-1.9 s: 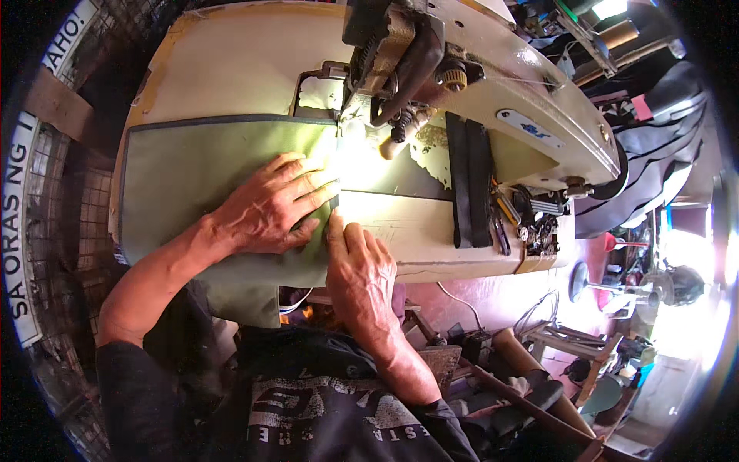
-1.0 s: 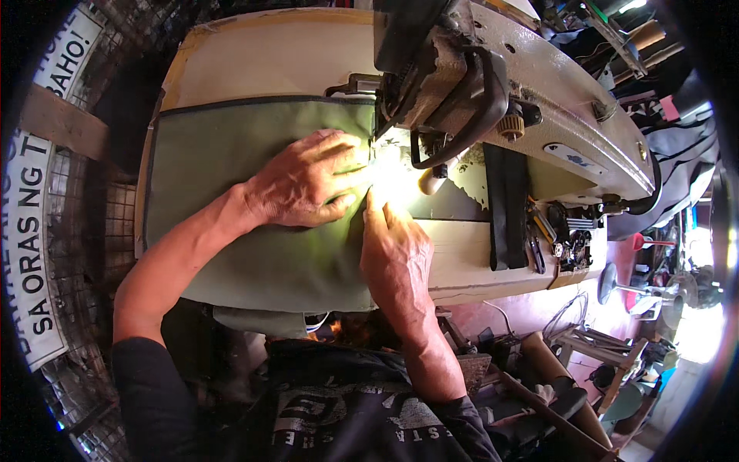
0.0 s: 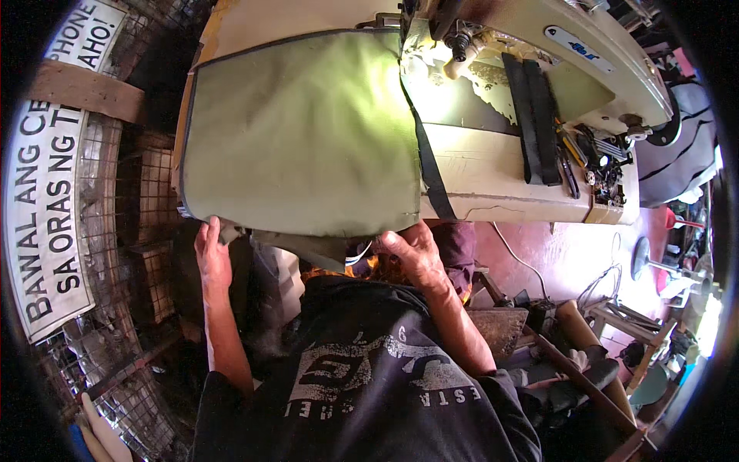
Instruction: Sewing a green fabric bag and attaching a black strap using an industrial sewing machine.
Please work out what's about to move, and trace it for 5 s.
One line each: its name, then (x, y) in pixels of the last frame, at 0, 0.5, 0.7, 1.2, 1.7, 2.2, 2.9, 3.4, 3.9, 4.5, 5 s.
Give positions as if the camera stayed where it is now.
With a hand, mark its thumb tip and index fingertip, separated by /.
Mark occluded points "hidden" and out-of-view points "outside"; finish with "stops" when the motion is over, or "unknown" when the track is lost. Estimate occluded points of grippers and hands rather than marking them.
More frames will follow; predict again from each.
green fabric bag: (300, 150) (300, 153) (302, 153) (296, 142) (296, 143) (293, 133) (298, 135) (291, 134) (298, 116) (301, 99) (299, 95)
black binding strap: (427, 162) (427, 162) (427, 162) (417, 143) (415, 147) (404, 142) (409, 144) (408, 145) (404, 128) (403, 105) (417, 146)
left hand: (209, 221)/(214, 215) (191, 224)/(186, 227) (284, 211)/(270, 188) (386, 209)/(386, 165) (402, 205)/(403, 161) (377, 132)/(387, 96) (374, 141)/(412, 121) (374, 141)/(411, 124) (374, 114)/(402, 98) (377, 85)/(391, 74) (390, 216)/(397, 182)
right hand: (383, 236)/(383, 209) (361, 261)/(369, 246) (366, 267)/(385, 246) (438, 158)/(441, 143) (422, 157)/(423, 148) (409, 170)/(411, 166) (415, 182)/(416, 149) (410, 185)/(410, 149) (409, 142)/(406, 121) (408, 114)/(404, 88) (436, 172)/(440, 149)

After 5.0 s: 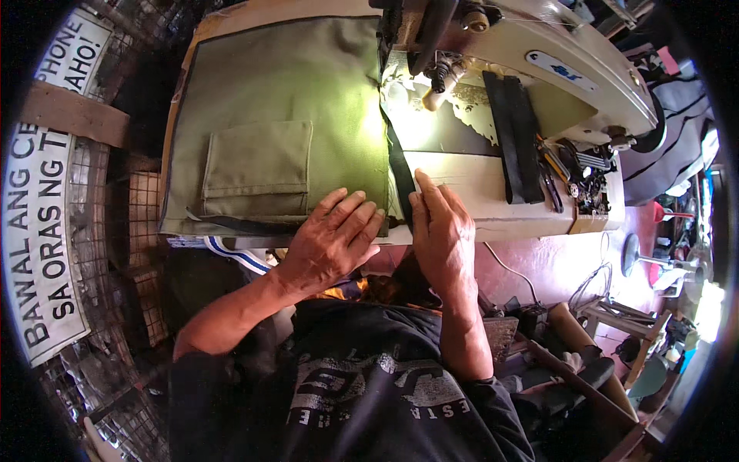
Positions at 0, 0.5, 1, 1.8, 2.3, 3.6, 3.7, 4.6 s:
green fabric bag: (281, 127) (269, 124) (273, 124) (273, 126) (271, 126) (276, 80) stops
black binding strap: (400, 171) (392, 180) (395, 183) (388, 167) (389, 165) (383, 137) (393, 148) (390, 176)
left hand: (374, 243)/(380, 211) (352, 196)/(358, 181) (375, 234)/(382, 213) (368, 169)/(393, 142) (373, 169)/(392, 146) (371, 130)/(384, 112) (372, 137)/(389, 112) (373, 150)/(394, 132)
right hand: (418, 199)/(421, 175) (405, 194)/(406, 177) (399, 195)/(400, 178) (392, 204)/(392, 179) (398, 215)/(393, 177) (389, 153)/(395, 123) (389, 167)/(407, 133) (393, 198)/(401, 171)

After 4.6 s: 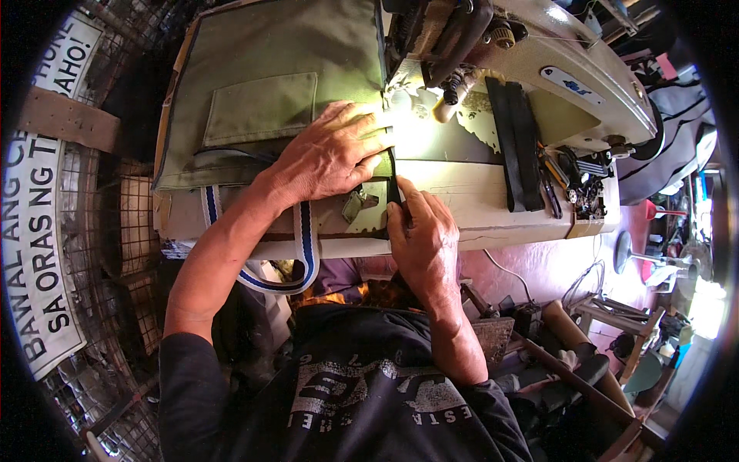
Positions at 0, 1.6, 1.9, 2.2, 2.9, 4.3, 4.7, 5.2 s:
green fabric bag: (275, 83) (275, 80) (278, 61) (282, 52) stops
black binding strap: (393, 185) (391, 168) (386, 149) (380, 156) (384, 191) (387, 159) stops
left hand: (374, 157)/(396, 139) (373, 185)/(392, 161) (373, 155)/(388, 137) (365, 149)/(379, 132) (362, 136)/(376, 128) (360, 153)/(396, 139) (363, 156)/(395, 141) (365, 167)/(387, 148)
right hand: (396, 208)/(404, 179) (396, 220)/(392, 177) (399, 194)/(393, 153) (392, 186)/(388, 144) (552, 204)/(557, 190) (388, 198)/(393, 174) (387, 202)/(393, 175) (389, 207)/(392, 166)

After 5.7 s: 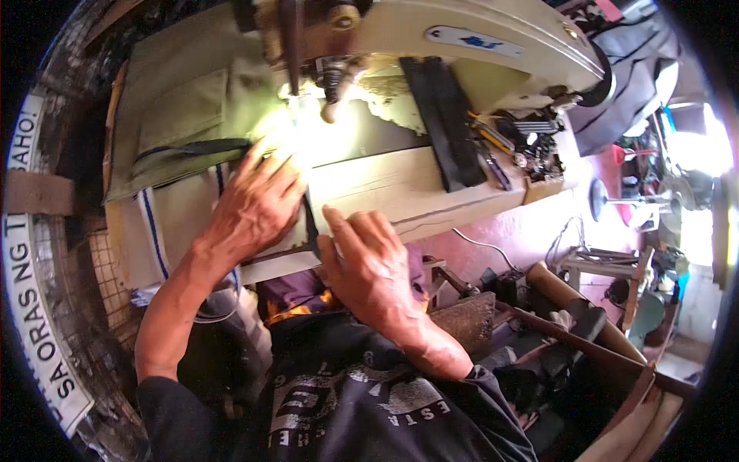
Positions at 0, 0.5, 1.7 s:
dark-handled thread snips: (497, 171) (499, 162) (323, 168)
left hand: (296, 193)/(305, 170) (299, 208)/(307, 180) (305, 204)/(305, 181)
right hand: (344, 236)/(345, 209) (510, 178)/(508, 166) (348, 176)/(330, 156)

